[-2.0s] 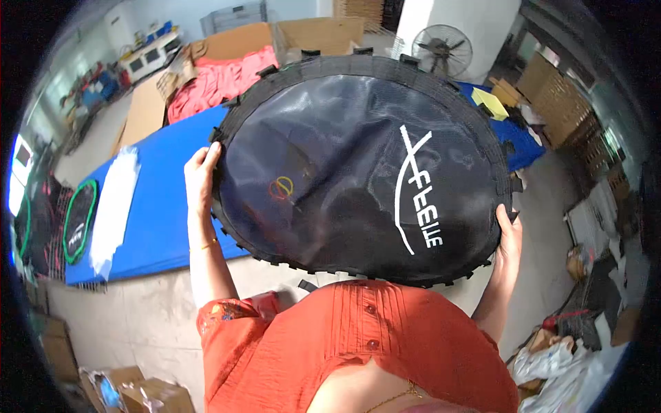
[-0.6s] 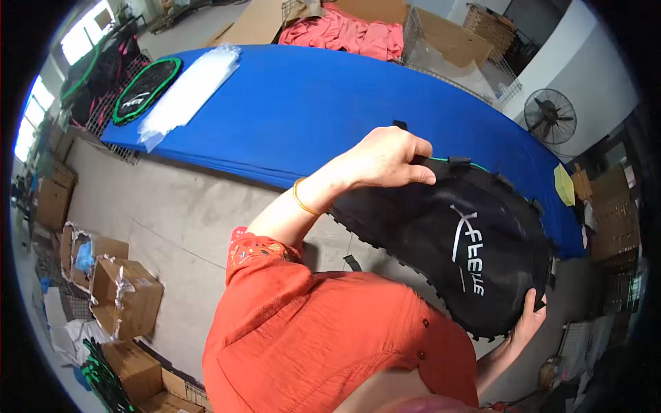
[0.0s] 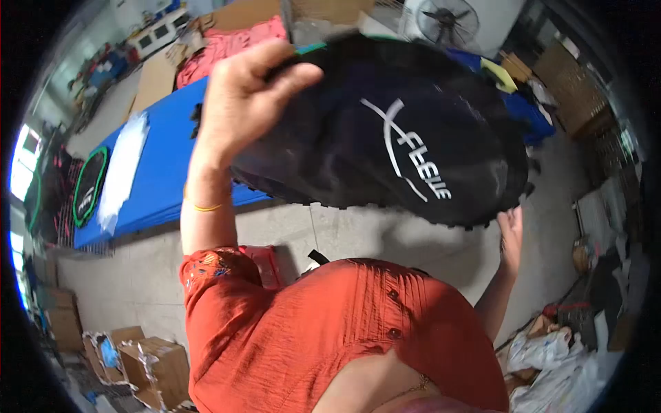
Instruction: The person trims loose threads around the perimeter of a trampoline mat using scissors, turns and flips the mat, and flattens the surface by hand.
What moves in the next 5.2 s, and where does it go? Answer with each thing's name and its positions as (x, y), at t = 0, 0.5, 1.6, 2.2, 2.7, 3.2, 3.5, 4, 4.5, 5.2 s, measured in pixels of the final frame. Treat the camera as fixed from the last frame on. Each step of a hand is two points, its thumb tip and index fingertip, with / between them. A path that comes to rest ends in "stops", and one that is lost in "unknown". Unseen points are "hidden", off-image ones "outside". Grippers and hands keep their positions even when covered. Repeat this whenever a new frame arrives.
round black trampoline mat with white logo: (377, 134) (424, 131) (400, 161) (382, 137) (449, 118) (469, 117) (481, 122) (482, 118) (462, 98) (425, 88)
left hand: (315, 75)/(296, 66) (270, 53)/(270, 50) (246, 95)/(245, 97) (257, 92)/(255, 95) (256, 96)/(253, 101) (257, 99)/(254, 105) (255, 102)/(254, 109) (255, 112)/(253, 119) (263, 117)/(259, 124) (303, 133)/(303, 136)
right hand: (502, 211)/(509, 193) (485, 196)/(484, 189) (515, 195)/(518, 189) (523, 214)/(526, 210) (524, 204)/(527, 199) (525, 202)/(528, 197) (527, 199)/(529, 194) (529, 188)/(531, 183) (528, 176)/(528, 174) (535, 175)/(534, 178)

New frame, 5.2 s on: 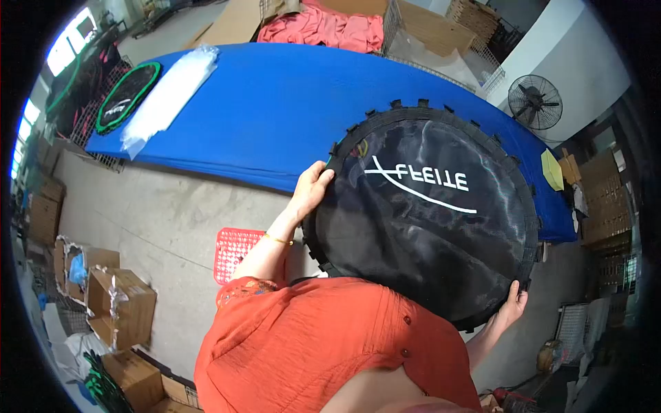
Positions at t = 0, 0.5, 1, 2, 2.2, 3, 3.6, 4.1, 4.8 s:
round black trampoline mat with white logo: (423, 217) (418, 205) (378, 110) (315, 91) (313, 123) (310, 145) stops
left hand: (331, 172)/(331, 173) (284, 193)/(285, 186) (236, 157)/(237, 150) (236, 35)/(228, 31) (277, 21)/(278, 17) (466, 129)/(487, 126) (523, 166)/(544, 171) (526, 177)/(539, 180) (515, 191)/(524, 192)
right hand: (517, 283)/(515, 285) (518, 275)/(519, 271) (512, 163)/(513, 157) (402, 117)/(397, 118) (376, 140)/(379, 143) (442, 228)/(442, 232) stops

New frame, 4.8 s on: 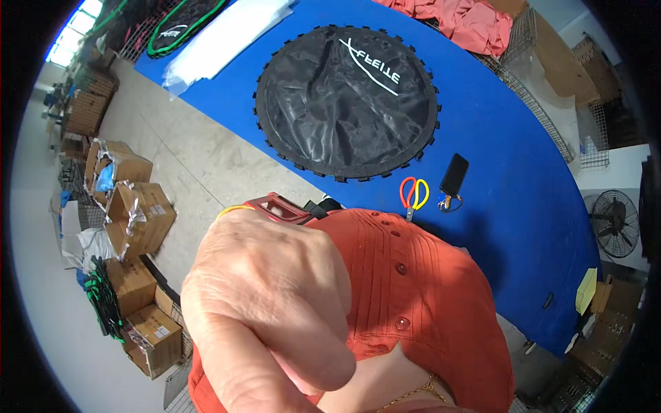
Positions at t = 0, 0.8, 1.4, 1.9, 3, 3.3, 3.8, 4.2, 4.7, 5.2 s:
left hand: (327, 400)/outside (262, 119)/(270, 112) (259, 133)/(255, 119) (272, 125)/(270, 102) (300, 107)/(308, 80) (299, 108)/(308, 82) (299, 110)/(309, 83) (302, 92)/(307, 76) (322, 46)/(324, 36) (323, 46)/(327, 37)
right hand: (450, 249)/(450, 252) (450, 256)/(450, 259) (449, 182)/(454, 177) (322, 120)/(319, 106) (332, 148)/(329, 129) (330, 117)/(330, 107) (317, 57)/(321, 42) (318, 58)/(323, 45) stops

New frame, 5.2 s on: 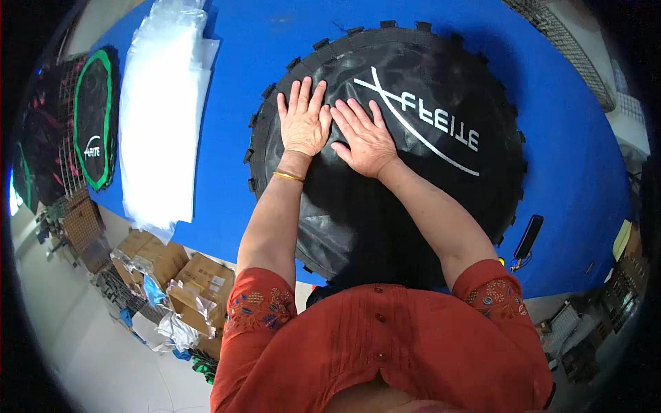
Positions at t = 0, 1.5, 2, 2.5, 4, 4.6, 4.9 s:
round black trampoline mat with white logo: (385, 155) (374, 158) (372, 157) (368, 155) (378, 151) (361, 168) (353, 172)
right hand: (335, 147)/(336, 110) (352, 104)/(342, 83) (352, 105)/(342, 84) (348, 108)/(334, 89) (359, 86)/(362, 56) (344, 98)/(348, 71) (344, 98)/(347, 71)

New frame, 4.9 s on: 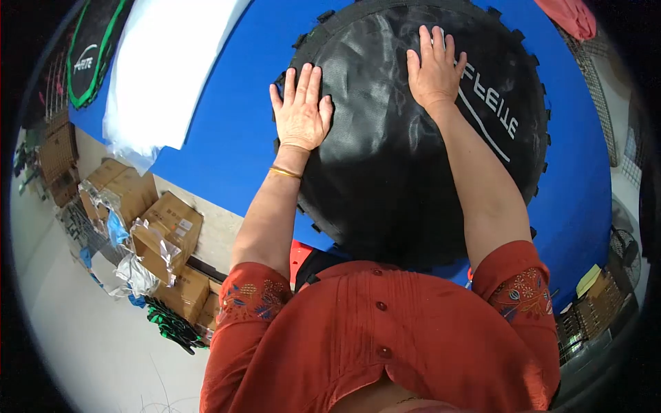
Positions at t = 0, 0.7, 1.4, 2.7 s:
round black trampoline mat with white logo: (411, 126) (415, 127) (431, 134) (423, 182)
left hand: (327, 98)/(317, 68) (324, 101)/(317, 71) (326, 98)/(320, 68) (352, 225)/(328, 194)

